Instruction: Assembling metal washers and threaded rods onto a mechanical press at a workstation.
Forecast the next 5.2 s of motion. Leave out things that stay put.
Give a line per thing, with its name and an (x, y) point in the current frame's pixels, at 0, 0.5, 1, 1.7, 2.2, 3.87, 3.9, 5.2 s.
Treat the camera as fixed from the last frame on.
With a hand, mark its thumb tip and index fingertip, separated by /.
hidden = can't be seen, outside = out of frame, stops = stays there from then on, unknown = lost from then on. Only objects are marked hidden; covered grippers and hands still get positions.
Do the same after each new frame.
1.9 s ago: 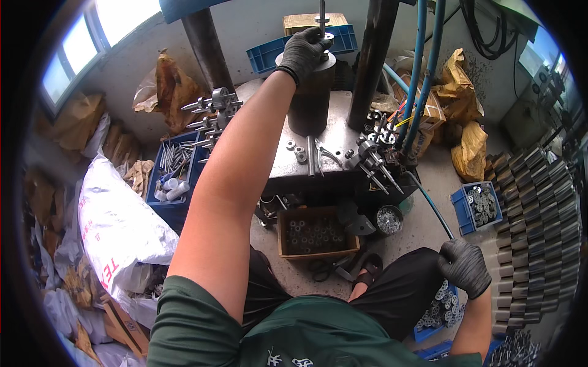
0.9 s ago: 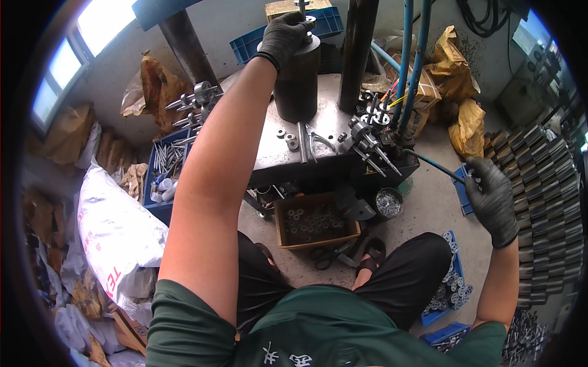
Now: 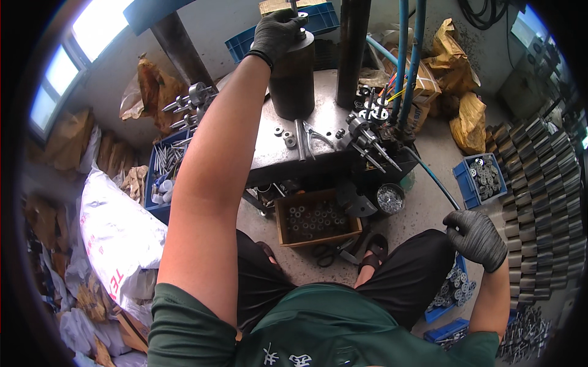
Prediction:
blue press lever with ball knob: (435, 179) (435, 175) (435, 177) (448, 131) (442, 134) (447, 171) stops
steel shaft assembly: (296, 13) (295, 13) (294, 13) (294, 13) (315, 53) (320, 219) (319, 218) (477, 287)
left hand: (308, 19)/(302, 16) (307, 19)/(300, 16) (306, 19)/(300, 15) (308, 21)/(302, 15) (327, 82)/(319, 56) (328, 225)/(332, 216) (324, 223)/(328, 215) (298, 180)/(301, 175)
right hand: (452, 231)/(449, 222) (454, 223)/(449, 211) (455, 227)/(449, 217) (477, 75)/(476, 65) (472, 79)/(472, 70) (331, 208)/(320, 205) (324, 208)/(313, 206) (493, 286)/(485, 276)

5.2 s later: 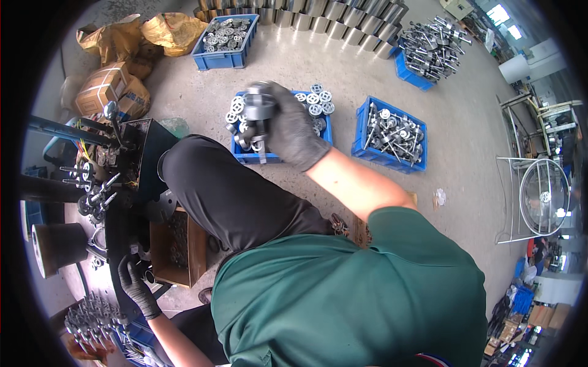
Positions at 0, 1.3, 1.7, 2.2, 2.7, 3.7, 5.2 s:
steel shaft assembly: (120, 328) (120, 328) (120, 328) (127, 330) (120, 314) (111, 296) hidden
left hand: (128, 262)/(127, 256) (122, 297)/(121, 290) (122, 312)/(125, 303) (114, 308)/(121, 302) (119, 282)/(122, 281) (124, 270)/(121, 264) unknown
right hand: (271, 83)/(252, 93) (329, 86)/(327, 83) (135, 214)/(124, 218) (102, 256)/(97, 253) (96, 264)/(94, 260) unknown

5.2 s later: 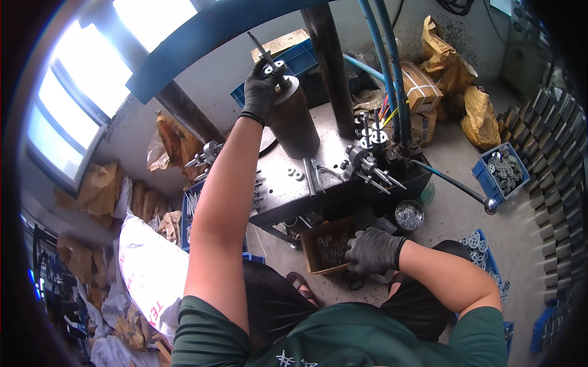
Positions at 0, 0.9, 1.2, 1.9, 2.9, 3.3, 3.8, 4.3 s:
blue press lever with ball knob: (453, 182) (440, 184) (445, 189) (448, 143) (441, 183) (441, 184) (446, 139) (437, 129)
perforated metal disc: (274, 68) (279, 65) (286, 63) (281, 66) (282, 67) (281, 67) (281, 68) hidden
left hand: (284, 70)/(274, 57) (288, 71)/(281, 59) (295, 69)/(285, 52) (289, 64)/(280, 54) (291, 67)/(278, 56) (290, 66)/(281, 56) (290, 68)/(283, 62) (292, 78)/(281, 65)
right hand: (354, 268)/(358, 258) (453, 238)/(453, 229) (456, 241)/(457, 236) (459, 88)/(456, 74) (457, 228)/(456, 216) (457, 229)/(455, 217) (448, 76)/(448, 64) (430, 54)/(437, 48)

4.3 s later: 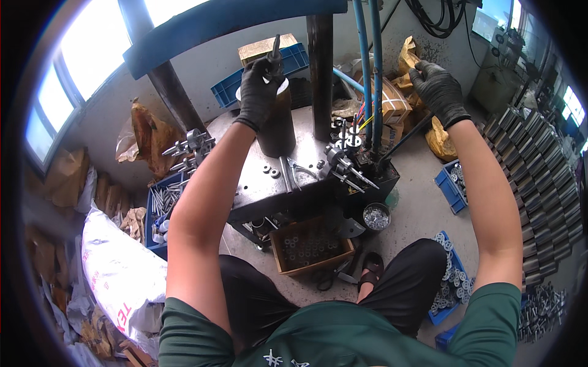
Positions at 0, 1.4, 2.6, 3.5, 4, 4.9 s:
blue press lever with ball knob: (408, 136) (421, 179) stops
steel shaft assembly: (275, 62) (316, 236) (318, 242) (463, 285) (428, 358) hidden
left hand: (281, 76)/(273, 62) (320, 240)/(317, 220) (315, 244)/(315, 226) (292, 228)/(294, 217) (293, 235)/(298, 226) (289, 232)/(292, 221)
right hand: (413, 69)/(420, 64) (335, 224)/(319, 224) (327, 230)/(319, 231) (484, 277)/(473, 274) (444, 360)/(441, 359) (464, 286)/(464, 283)

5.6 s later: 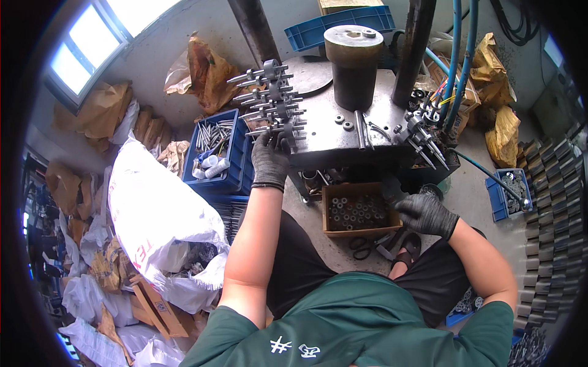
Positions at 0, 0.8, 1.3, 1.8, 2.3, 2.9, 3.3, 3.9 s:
steel shaft assembly: (274, 130) (348, 169) (359, 167) (369, 169) (351, 172) (377, 181) (368, 99) (350, 8)
thick steel washer: (348, 126) (348, 126) (350, 121) (375, 33) (364, 33) (364, 33) (364, 33) hidden
perforated metal disc: hidden hidden hidden hidden hidden (388, 194) (378, 110) (352, 17)
left hand: (263, 132)/(266, 131) (366, 167)/(367, 165) (375, 170)/(374, 167) (381, 175)/(381, 173) (371, 173)/(373, 170) (388, 213)/(388, 178) (385, 122)/(377, 96) (355, 20)/(351, 7)
right hand: (404, 218)/(400, 208) (372, 160)/(367, 151) (350, 124)/(351, 119) (374, 29)/(380, 26) (380, 61)/(380, 50) (398, 177)/(383, 178) (409, 164)/(389, 163) (384, 185)/(374, 176)

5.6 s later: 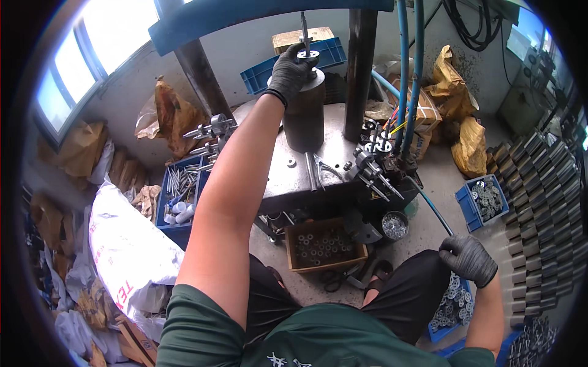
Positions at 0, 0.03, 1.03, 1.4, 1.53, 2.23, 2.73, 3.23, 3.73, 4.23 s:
blue press lever with ball knob: (432, 207) (432, 208) (441, 192) (451, 161) (444, 178) (432, 198) (432, 198) (432, 198) (436, 196) (446, 154)
right hand: (444, 254)/(445, 252) (444, 254)/(445, 252) (468, 190)/(466, 179) (480, 106)/(480, 95) (474, 145)/(472, 133) (451, 235)/(448, 225) (455, 230)/(452, 219) (451, 237)/(446, 227) (458, 221)/(455, 211) (469, 95)/(469, 87)

